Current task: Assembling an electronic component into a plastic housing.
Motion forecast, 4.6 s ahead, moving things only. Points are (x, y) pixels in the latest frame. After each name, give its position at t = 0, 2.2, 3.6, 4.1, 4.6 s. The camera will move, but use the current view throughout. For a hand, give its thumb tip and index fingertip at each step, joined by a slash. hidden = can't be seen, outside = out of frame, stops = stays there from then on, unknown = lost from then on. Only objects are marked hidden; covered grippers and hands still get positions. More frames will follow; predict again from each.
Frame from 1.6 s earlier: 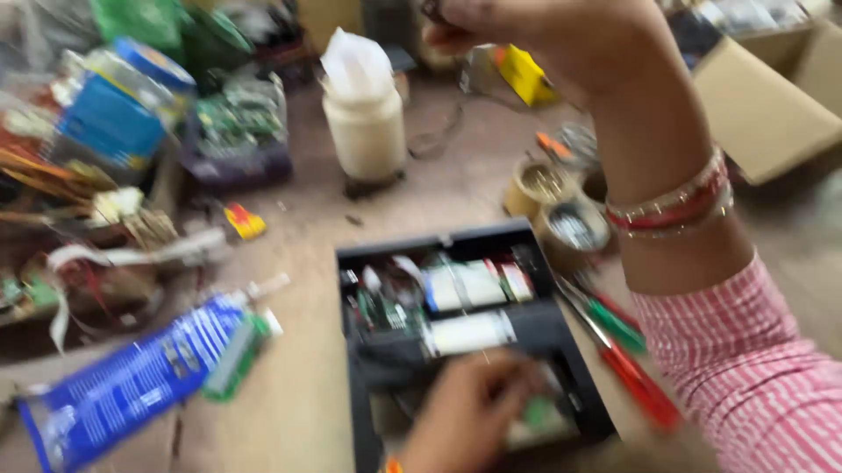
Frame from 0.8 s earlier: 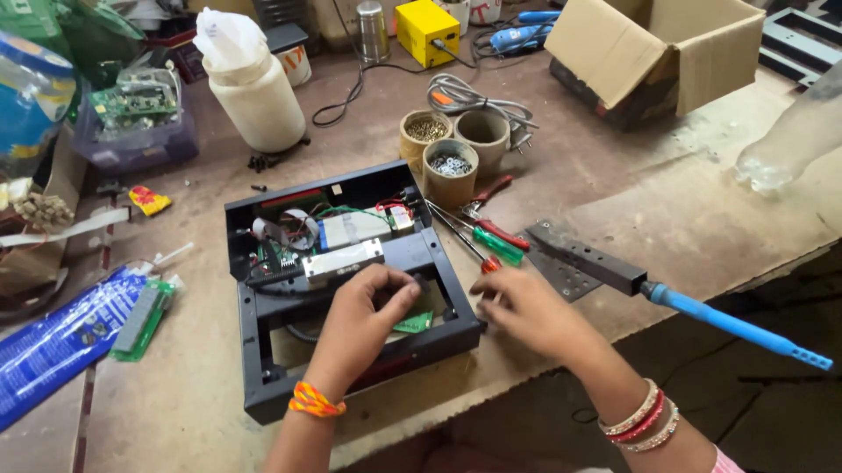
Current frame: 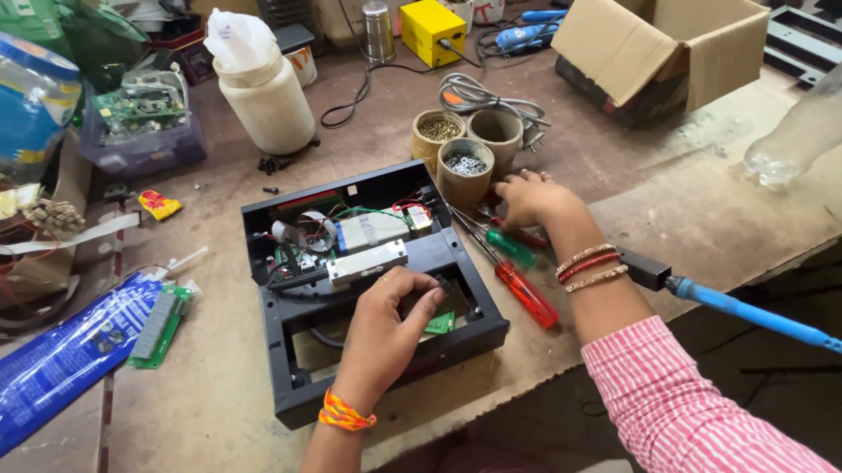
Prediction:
large black scissors: hidden hidden (499, 372) (490, 369) (524, 355)
grey ribbon cable with green circuit board: (439, 319) (431, 326) (438, 319) (444, 317) (456, 314)
right hand: (505, 227)/(496, 184) (481, 249)/(467, 233) (527, 448)/(516, 435) (510, 419)/(494, 423) (526, 411)/(523, 418)

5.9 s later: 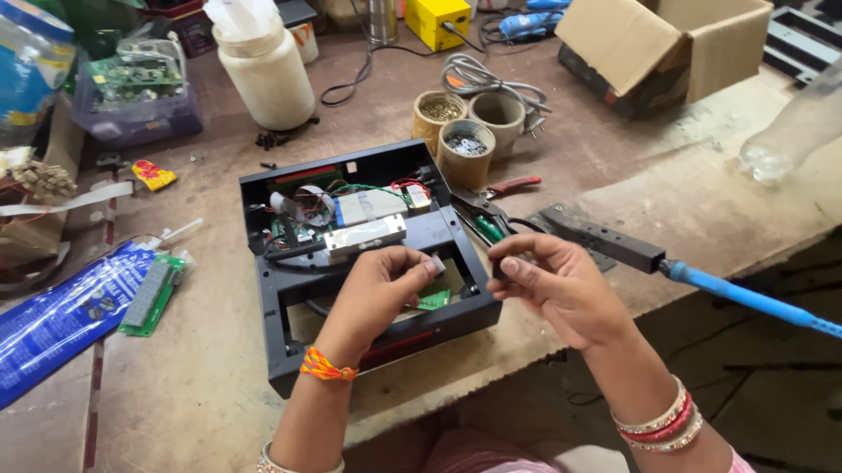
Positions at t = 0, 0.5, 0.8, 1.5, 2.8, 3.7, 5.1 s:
small black connector: (499, 269) (460, 261) (451, 265) (447, 272) (447, 274) (442, 272) (439, 262)
right hand: (511, 267)/(494, 250) (476, 258)/(461, 241) (461, 276)/(442, 250) (456, 286)/(440, 260) (457, 288)/(447, 266) (454, 286)/(445, 265) (445, 273)/(439, 260)

